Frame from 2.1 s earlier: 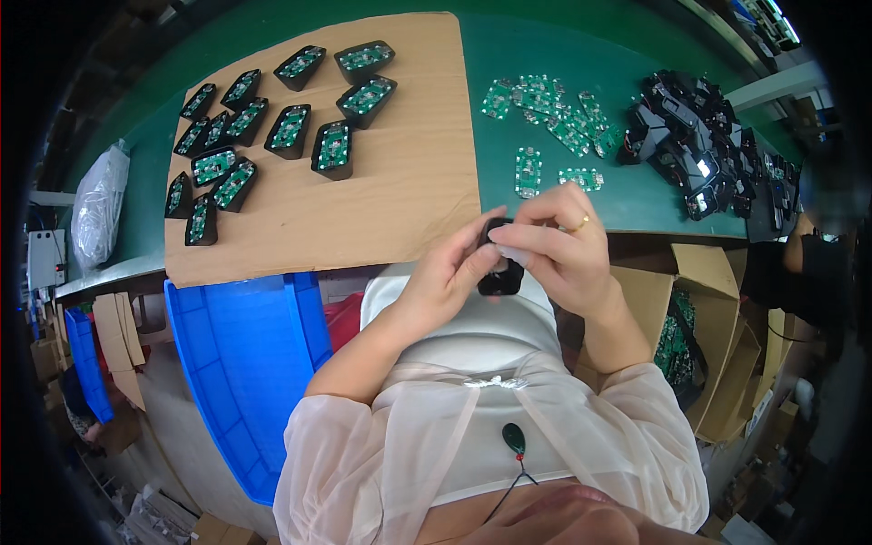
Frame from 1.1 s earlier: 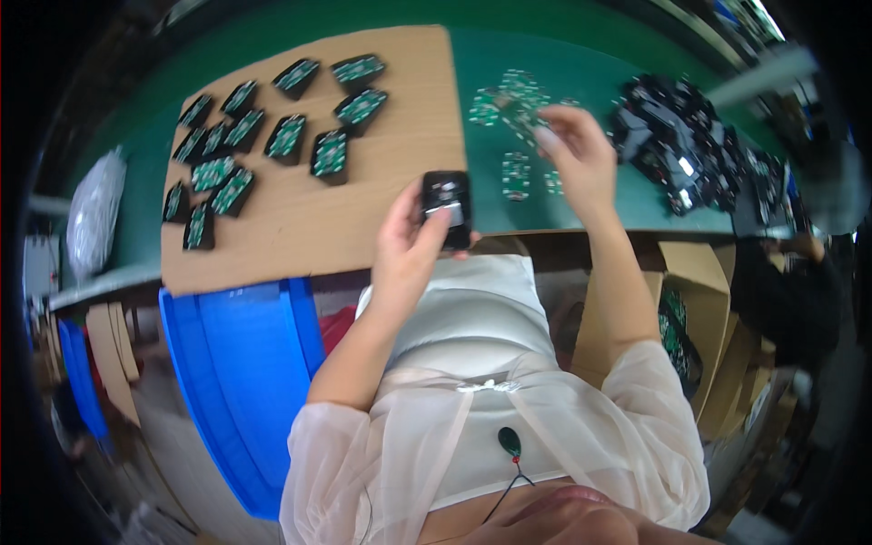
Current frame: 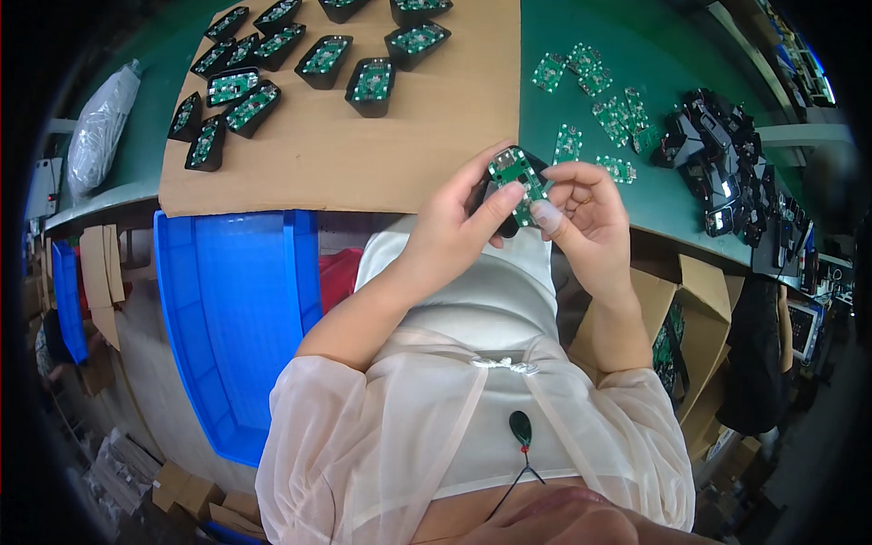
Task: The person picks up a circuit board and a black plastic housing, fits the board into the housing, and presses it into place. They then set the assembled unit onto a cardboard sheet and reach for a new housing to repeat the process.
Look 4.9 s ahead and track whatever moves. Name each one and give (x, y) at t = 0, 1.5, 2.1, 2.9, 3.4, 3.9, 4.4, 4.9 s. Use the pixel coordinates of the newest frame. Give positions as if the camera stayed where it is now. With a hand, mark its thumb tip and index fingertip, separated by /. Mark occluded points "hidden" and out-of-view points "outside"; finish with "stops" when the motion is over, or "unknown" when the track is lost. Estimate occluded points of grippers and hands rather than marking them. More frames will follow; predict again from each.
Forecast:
black plastic housing: (507, 191) (494, 206) (500, 215) (492, 209) (501, 204) (508, 214) (496, 206) (493, 223)
green circuit board: (519, 185) (510, 206) (513, 216) (505, 197) (508, 202) (518, 211) (499, 202) (485, 257)
left hand: (516, 186)/(515, 150) (509, 202)/(506, 187) (513, 212)/(513, 184) (493, 212)/(504, 161) (503, 217)/(498, 165) (510, 232)/(509, 179) (499, 233)/(481, 168) (493, 226)/(494, 200)
right hand: (535, 213)/(548, 171) (538, 215)/(545, 202) (531, 211)/(538, 199) (538, 227)/(534, 210) (534, 226)/(534, 175) (529, 224)/(536, 185) (525, 212)/(531, 171) (520, 274)/(535, 248)

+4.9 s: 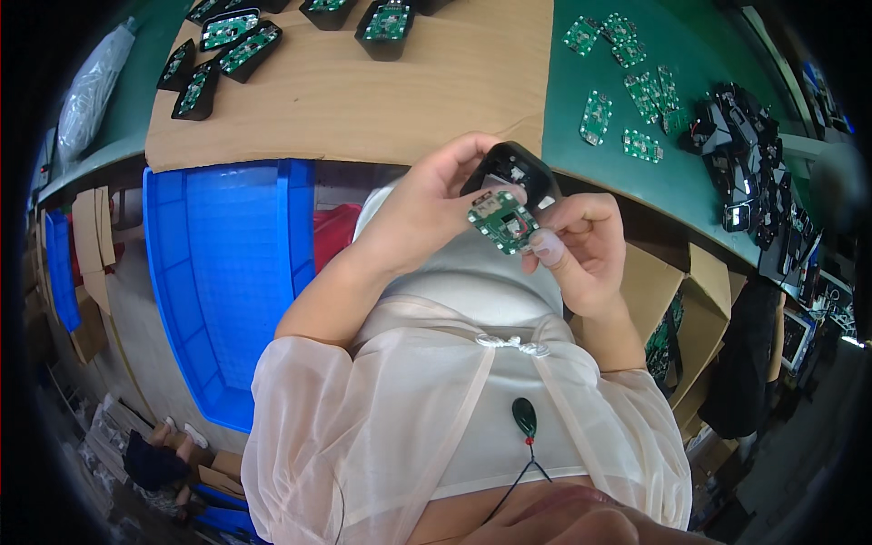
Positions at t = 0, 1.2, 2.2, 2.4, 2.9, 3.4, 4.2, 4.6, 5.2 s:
black plastic housing: (512, 184) (523, 177) (479, 169) (407, 133) (313, 49) stops
green circuit board: (503, 221) (527, 177) (478, 170) (404, 132) (313, 45) stops
black plastic housing: hidden hidden hidden (714, 136) (706, 139) (677, 190) (545, 176) (536, 159) (543, 170)
green circuit board: (595, 117) (595, 117) (595, 117) (595, 117) (595, 117) (595, 117) (589, 119) (602, 123) (548, 154)
left hand: (513, 187)/(515, 159) (517, 195)/(513, 134) (459, 178)/(464, 128) (388, 128)/(371, 94) (267, 46)/(252, 39) (560, 186)/(556, 129) (499, 168)/(513, 141) (500, 158)/(517, 130) (513, 163)/(528, 137)
right hand: (539, 243)/(558, 216) (536, 194)/(540, 182) (471, 193)/(495, 137) (457, 176)/(468, 119) (685, 130)/(702, 126) (682, 188)/(678, 185) (612, 123)/(593, 95) (641, 147)/(649, 133) (594, 179)/(620, 158)

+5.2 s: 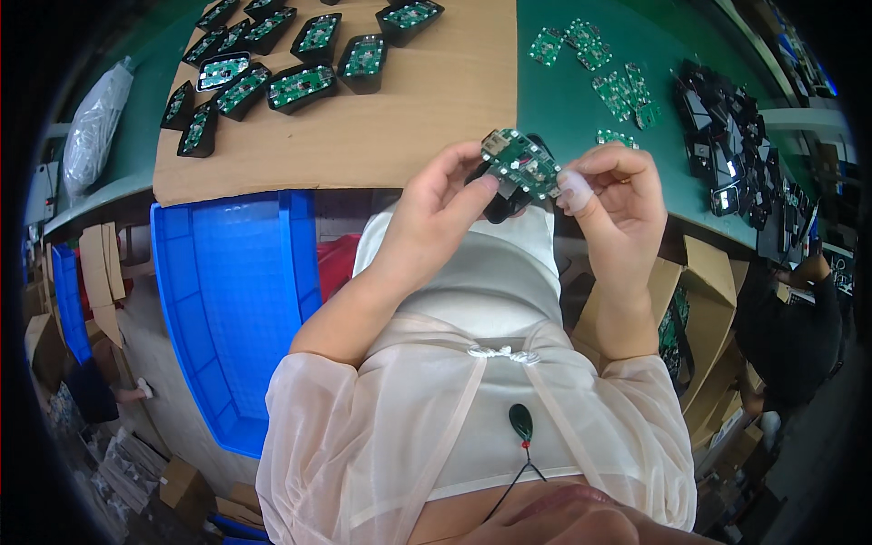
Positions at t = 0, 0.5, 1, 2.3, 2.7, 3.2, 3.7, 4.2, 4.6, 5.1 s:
black plastic housing: (510, 177) (502, 186) (497, 192) (482, 192) (484, 192) (479, 192) (471, 201) (493, 203) (481, 195) (507, 198)
green circuit board: (520, 163) (516, 192) (515, 194) (506, 194) (505, 191) (502, 193) (495, 200) (506, 199) (492, 190) (498, 236)
left hand: (490, 177)/(502, 151) (509, 186)/(503, 156) (506, 194)/(523, 179) (497, 188)/(496, 154) (498, 186)/(499, 153) (496, 189)/(494, 155) (486, 192)/(485, 159) (499, 199)/(502, 166) (488, 192)/(476, 149) (495, 211)/(497, 167)
right hand: (565, 180)/(586, 157) (551, 191)/(561, 172) (544, 199)/(551, 185) (544, 210)/(546, 194) (540, 205)/(540, 189) (533, 211)/(531, 189) (520, 219)/(531, 174) (509, 209)/(511, 180) (514, 197)/(512, 166) (541, 240)/(553, 208)

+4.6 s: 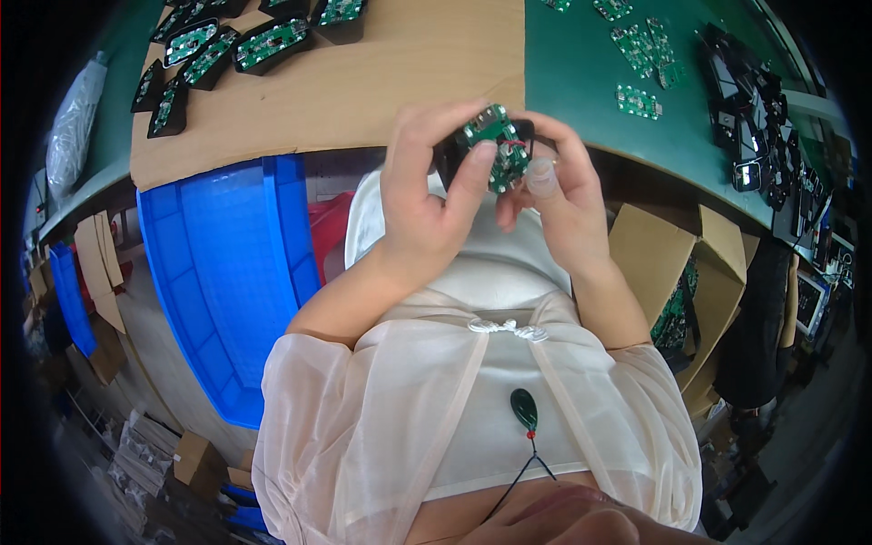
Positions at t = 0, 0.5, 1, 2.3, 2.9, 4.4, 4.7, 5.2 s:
black plastic housing: (482, 154) (514, 158) (495, 163) (491, 145) (446, 26) (440, 11) stops
green circuit board: (496, 147) (503, 200) (498, 190) (490, 146) (445, 26) (443, 5) stops
black plastic housing: hidden hidden hidden hidden hidden (551, 132) (516, 126) (512, 120)
left hand: (491, 150)/(476, 101) (499, 172)/(502, 121) (501, 170)/(489, 136) (488, 148)/(468, 107) (433, 17)/outside (552, 170)/(544, 93) (478, 109)/(496, 92) (483, 112)/(489, 85)
right hand: (522, 156)/(519, 120) (552, 208)/(567, 171) (525, 212)/(518, 189) (499, 175)/(516, 112) (690, 76)/(714, 61) (569, 136)/(586, 112) (584, 158)/(584, 138) (643, 72)/(657, 68)

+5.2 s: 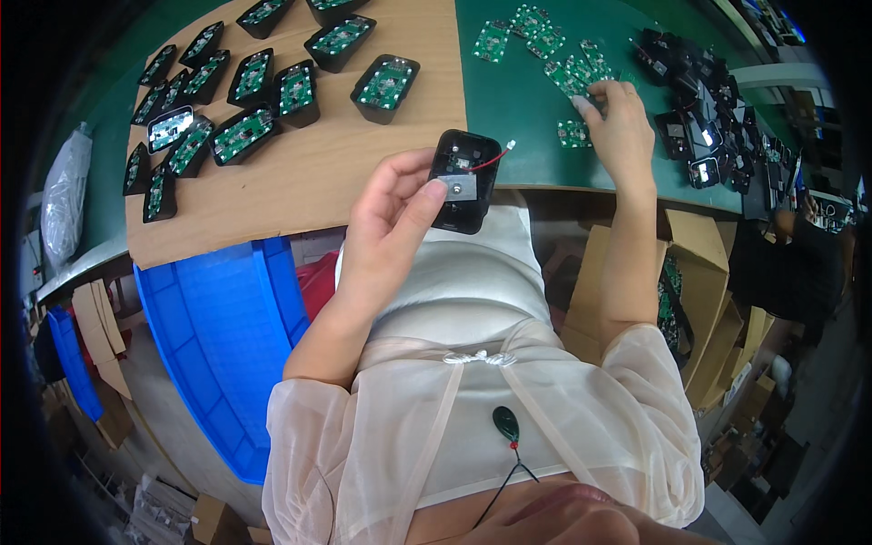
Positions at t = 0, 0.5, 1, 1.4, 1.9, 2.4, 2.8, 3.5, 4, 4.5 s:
black plastic housing: (462, 181) (468, 179) (475, 180) (475, 181) (469, 190) (463, 179) (464, 180) (461, 189) (458, 197) (458, 211)
green circuit board: (568, 79) (581, 80) (523, 148) (494, 170) (487, 200) (470, 189) (479, 187) (482, 200) (467, 204) (468, 215)
left hand: (434, 180)/(438, 151) (440, 176)/(448, 154) (455, 181)/(457, 155) (464, 180)/(461, 149) (478, 197)/(474, 157) (457, 184)/(479, 153) (476, 187)/(484, 174) (477, 184)/(471, 155) (466, 193)/(470, 165) (479, 208)/(475, 192)
right hand: (586, 98)/(599, 90) (586, 101)/(601, 82) (551, 176)/(555, 135) (524, 196)/(532, 156) (508, 196)/(509, 173) (507, 184)/(516, 176) (507, 188)/(511, 177) (504, 193)/(510, 175) (513, 187)/(516, 180) (516, 194)/(507, 188)

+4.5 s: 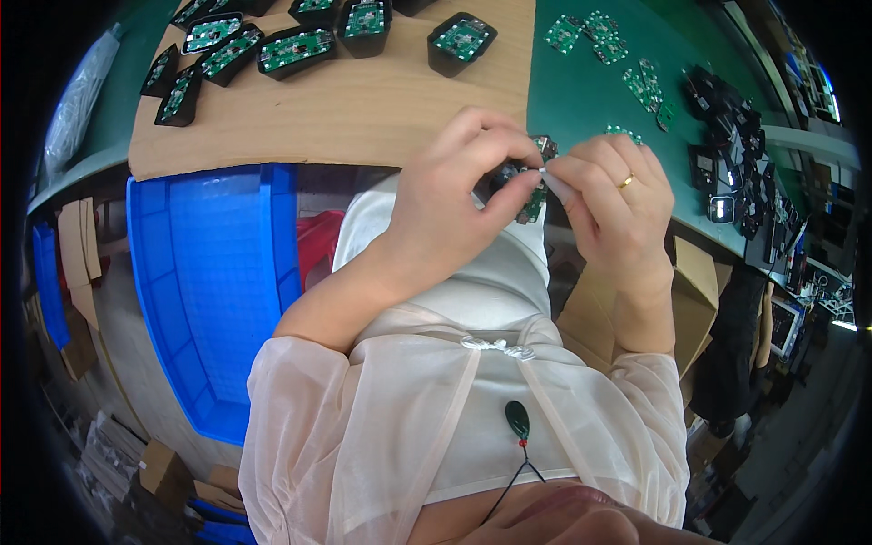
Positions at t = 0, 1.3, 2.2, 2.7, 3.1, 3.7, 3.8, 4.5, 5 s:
black plastic housing: (510, 177) (509, 147) (513, 141) (518, 130) (504, 162) (521, 160) (523, 163) (520, 161) (516, 162)
green circuit board: (535, 178) (525, 144) (525, 147) (526, 144) (498, 205) (529, 167) (526, 167) stops
left hand: (531, 180)/(532, 163) (518, 154)/(521, 117) (512, 149)/(519, 99) (511, 146)/(503, 93) (516, 170)/(521, 136) (512, 154)/(517, 127) (514, 156)/(514, 129) (514, 165)/(505, 120) (511, 164)/(500, 121)
right hand: (567, 177)/(566, 167) (551, 176)/(560, 176) (546, 146)/(530, 136) (546, 163)/(555, 128) (516, 225)/(530, 176) (543, 189)/(547, 164) stops

